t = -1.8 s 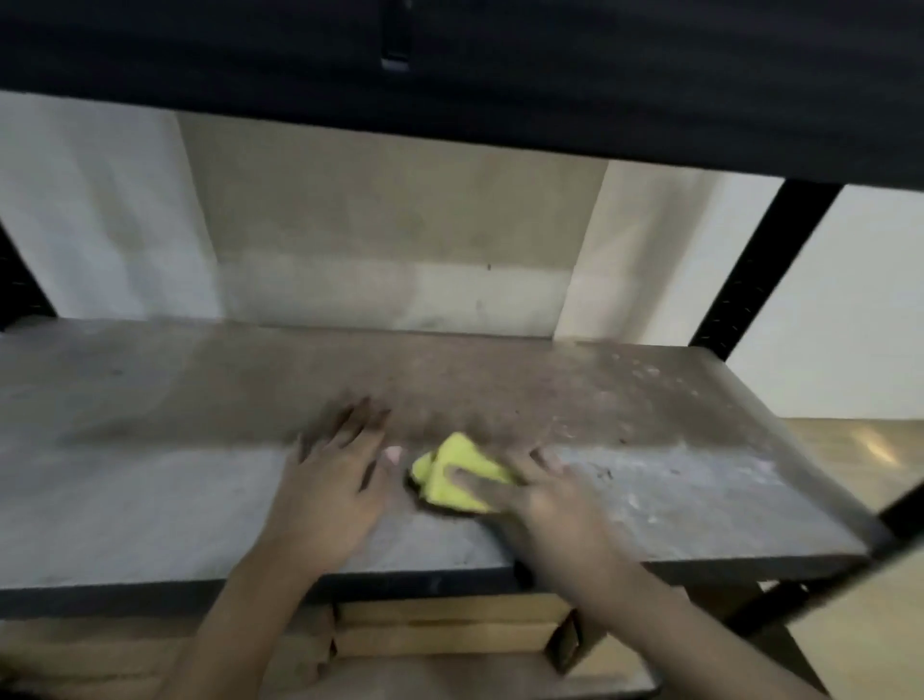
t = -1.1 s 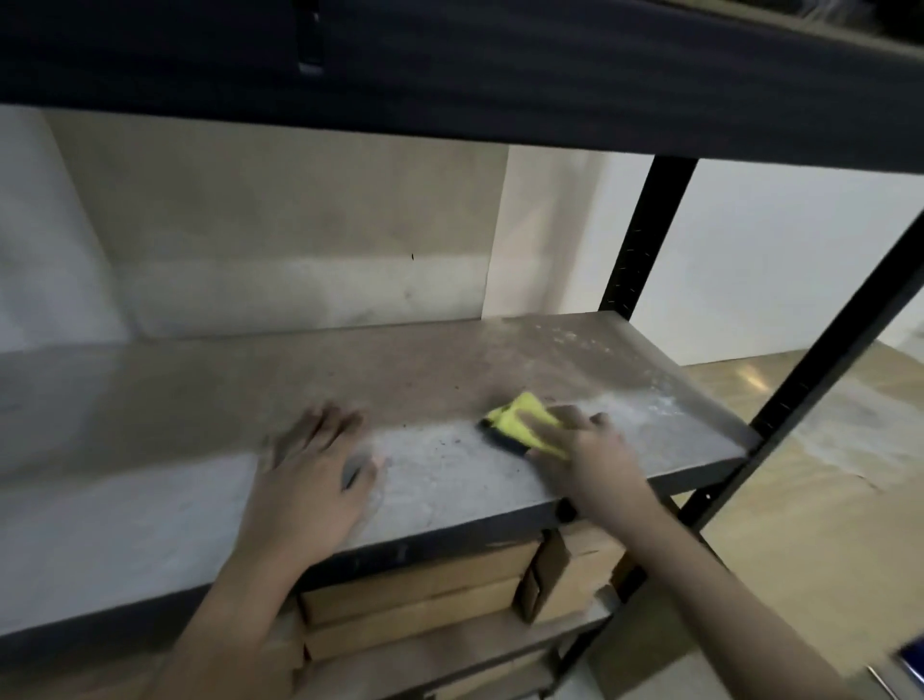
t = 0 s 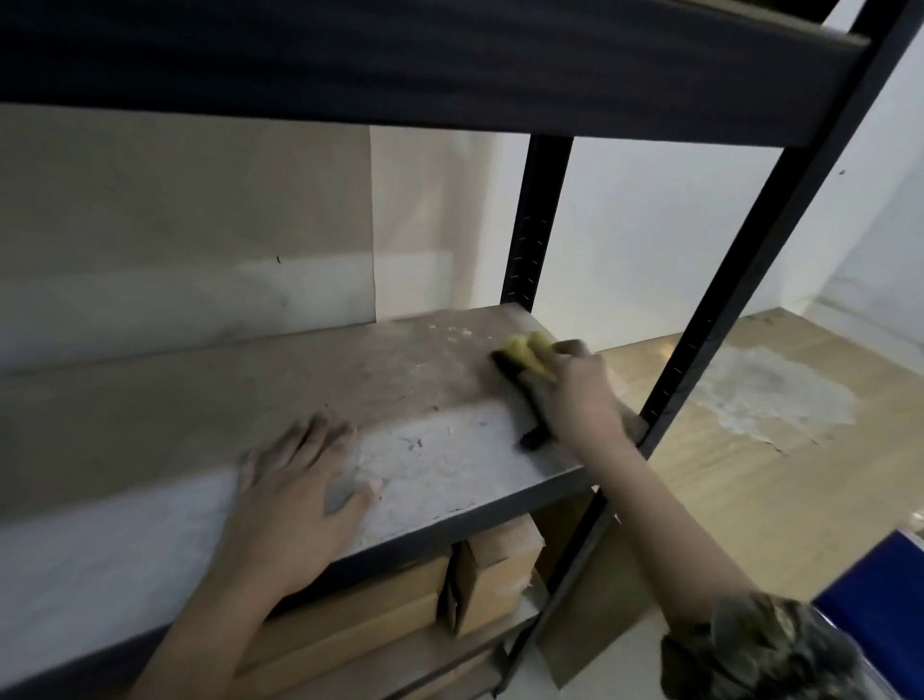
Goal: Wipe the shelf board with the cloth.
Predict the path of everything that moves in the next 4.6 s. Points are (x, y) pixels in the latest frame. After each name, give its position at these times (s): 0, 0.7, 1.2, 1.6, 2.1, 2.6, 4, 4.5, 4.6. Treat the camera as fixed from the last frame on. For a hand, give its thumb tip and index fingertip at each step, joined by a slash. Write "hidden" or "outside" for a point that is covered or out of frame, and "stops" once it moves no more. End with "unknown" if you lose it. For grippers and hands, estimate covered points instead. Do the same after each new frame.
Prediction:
yellow cloth with black trim: (528, 364) (485, 377) (472, 363) (405, 396) (407, 293) (411, 358) (463, 344) (501, 361) (499, 382)
right hand: (524, 368)/(531, 342) (490, 399)/(478, 357) (486, 383)/(471, 345) (417, 413)/(389, 380) (413, 297)/(401, 266) (422, 371)/(398, 343) (475, 369)/(464, 324) (513, 372)/(503, 344) (509, 397)/(504, 363)

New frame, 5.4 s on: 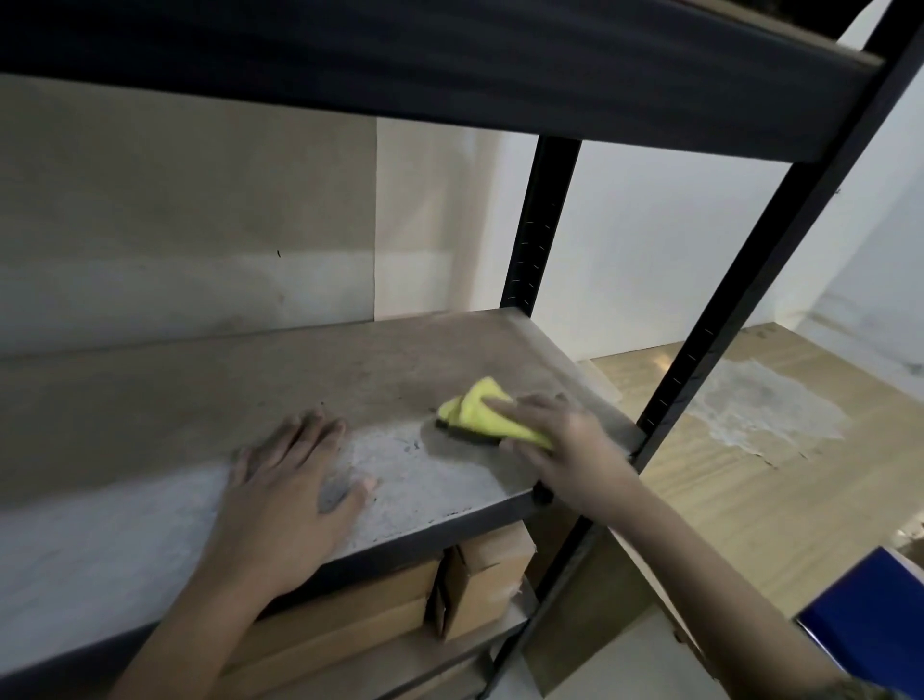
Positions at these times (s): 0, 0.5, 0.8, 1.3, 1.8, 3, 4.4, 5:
yellow cloth with black trim: (484, 414) (536, 351) (553, 348) (511, 361) (439, 489) (466, 290) (336, 363) (374, 390)
left hand: (371, 469)/(339, 401) (370, 474)/(342, 406) (367, 476)/(341, 406) (366, 476)/(343, 406) (371, 472)/(342, 404) (346, 463)/(332, 402) (186, 493)/(204, 426) (199, 485)/(206, 428)
right hand: (502, 441)/(485, 392) (566, 373)/(557, 340) (586, 373)/(583, 361) (527, 373)/(519, 329) (475, 508)/(444, 464) (474, 296)/(478, 297) (351, 368)/(336, 345) (393, 402)/(390, 393)

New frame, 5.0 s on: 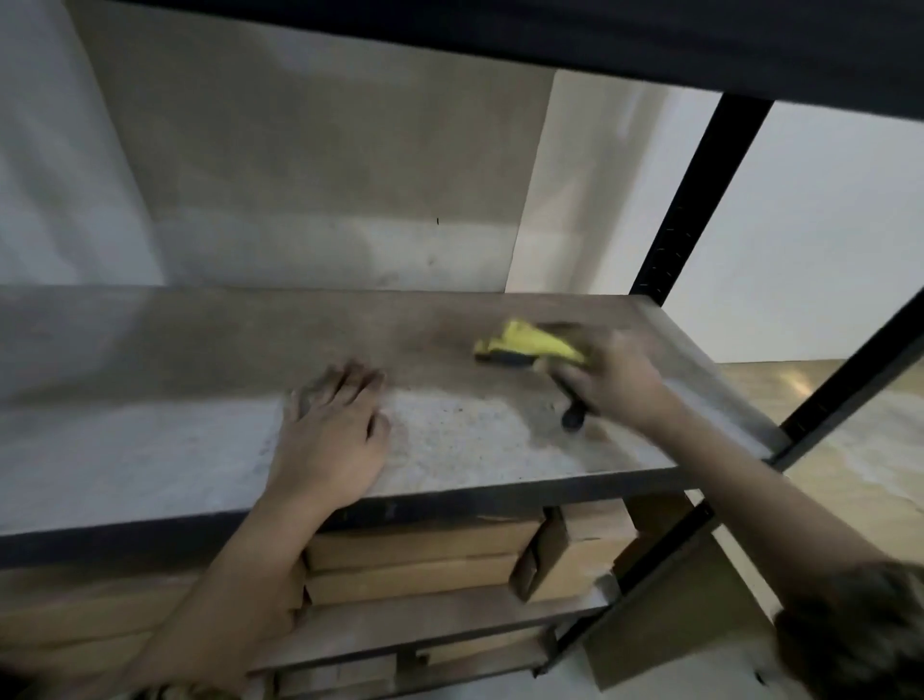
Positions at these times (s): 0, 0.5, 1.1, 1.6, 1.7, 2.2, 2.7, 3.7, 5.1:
yellow cloth with black trim: (528, 346) (496, 414) (575, 353) (609, 322) (597, 341) (618, 372) (721, 362) (561, 328) (608, 376)
left hand: (380, 403)/(383, 359) (395, 405)/(387, 365) (507, 397)/(489, 359) (508, 399)/(494, 355) (508, 398)/(493, 354) (513, 398)/(494, 353) (520, 398)/(496, 353) (522, 402)/(498, 350) (531, 402)/(497, 354)
right hand: (547, 359)/(542, 351) (506, 430)/(489, 392) (579, 365)/(578, 346) (614, 332)/(608, 313) (602, 353)/(600, 335) (602, 412)/(588, 365) (746, 398)/(697, 353) (551, 350)/(537, 318) (606, 396)/(607, 351)

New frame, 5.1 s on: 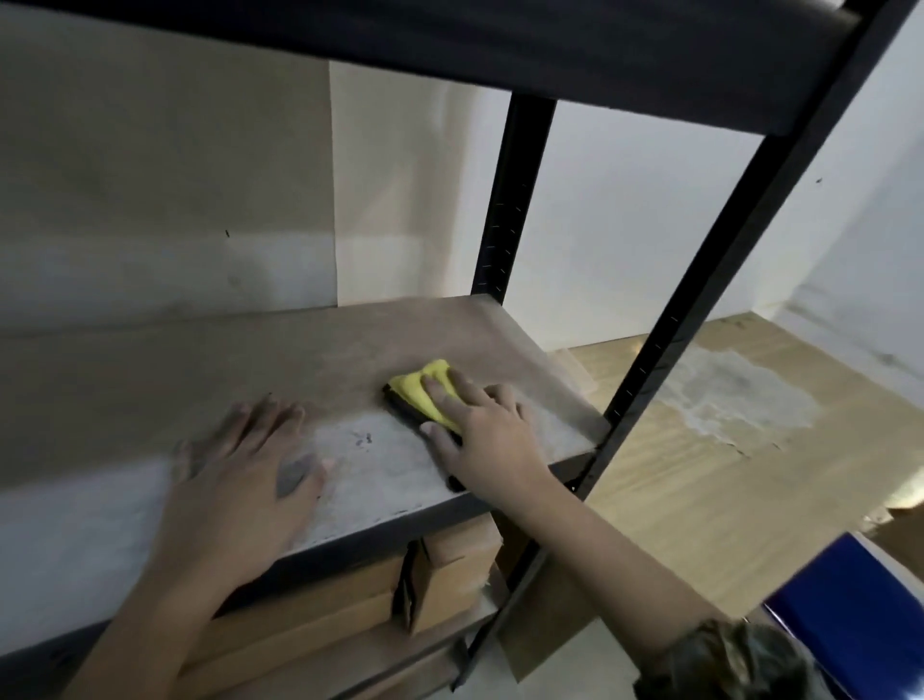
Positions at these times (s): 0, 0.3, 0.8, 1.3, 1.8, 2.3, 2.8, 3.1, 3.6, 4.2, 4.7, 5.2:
yellow cloth with black trim: (427, 395) (539, 328) (429, 386) (421, 295) (293, 328) (342, 324) (139, 556) (252, 408) (282, 483) (86, 476) (194, 490) outside
left hand: (327, 446)/(296, 390) (325, 450)/(298, 394) (151, 513)/(153, 428) (149, 506)/(153, 424) (137, 499)/(150, 419) (34, 534)/(63, 445) (38, 521)/(71, 448) (38, 525)/(69, 450) (290, 436)/(291, 377) (81, 516)/(121, 445) (210, 514)/(215, 439) outside
right hand: (426, 418)/(425, 367) (564, 362)/(552, 308) (433, 403)/(434, 358) (433, 308)/(430, 281) (308, 338)/(297, 315) (335, 344)/(337, 304) (208, 571)/(133, 547) (263, 422)/(262, 377) (354, 418)/(344, 423) (348, 428)/(344, 416) (300, 441)/(299, 429) (110, 470)/(128, 442)

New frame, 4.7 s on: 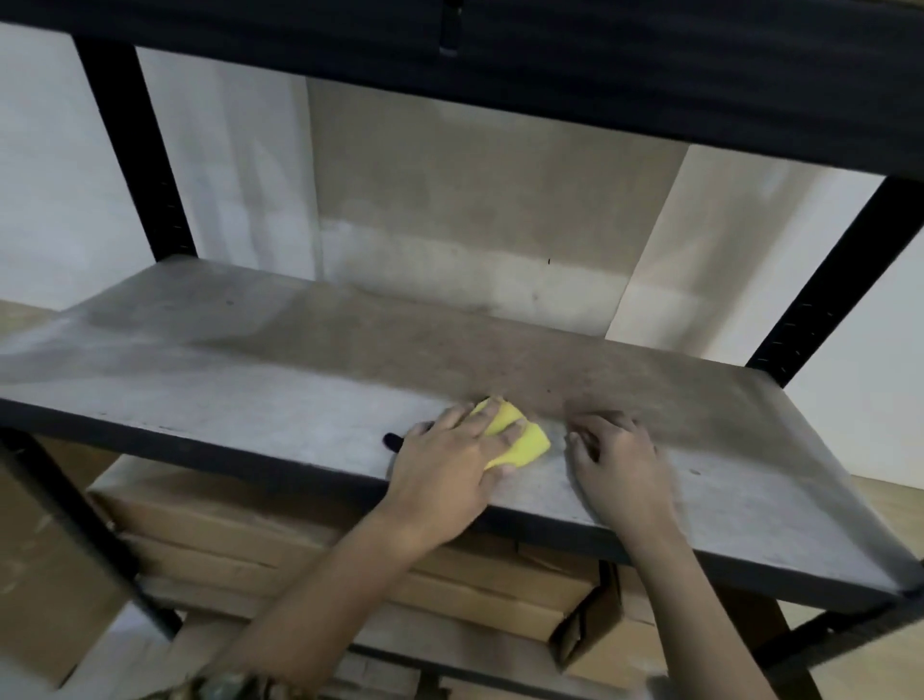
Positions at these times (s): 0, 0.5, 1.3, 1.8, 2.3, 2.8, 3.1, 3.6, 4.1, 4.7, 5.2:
yellow cloth with black trim: (507, 436) (317, 342) (301, 341) (139, 331) (236, 331) (183, 326) (166, 282) (312, 328) (280, 261) (326, 268) (334, 310)
left hand: (514, 457)/(528, 407) (291, 366)/(321, 337) (259, 378)/(295, 353) (121, 350)/(144, 327) (206, 355)/(238, 335) (167, 335)/(194, 321) (132, 300)/(150, 278) (300, 337)/(325, 317) (275, 261)/(274, 248) (311, 270)/(313, 259) (314, 314)/(339, 302)
right hand: (574, 436)/(571, 426) (458, 400)/(464, 387) (355, 385)/(364, 362) (360, 382)/(375, 359) (358, 383)/(373, 363) (356, 387)/(370, 363) (356, 383)/(371, 361) (355, 381)/(371, 358) (357, 383)/(371, 357) (356, 380)/(369, 351) (353, 378)/(367, 350)

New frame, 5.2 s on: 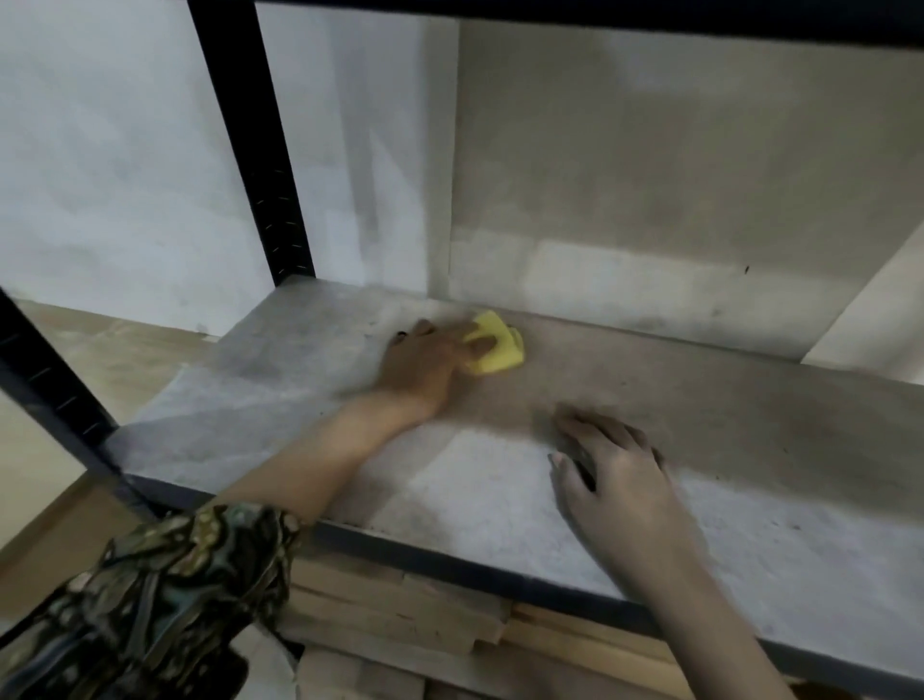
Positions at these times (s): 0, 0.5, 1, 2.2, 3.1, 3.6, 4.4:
yellow cloth with black trim: (489, 343) (305, 280) (319, 307) (235, 306) (257, 371) (317, 427) (400, 450)
left hand: (470, 351)/(492, 332) (295, 308)/(293, 276) (351, 314)/(342, 287) (206, 344)/(231, 288) (240, 385)/(252, 355) (317, 436)/(312, 399) (418, 459)/(403, 417)
right hand: (557, 449)/(558, 406) (553, 452)/(553, 411) (475, 400)/(472, 362) (476, 397)/(472, 363) (476, 398)/(470, 363) (475, 398)/(469, 366) (484, 393)/(476, 369)

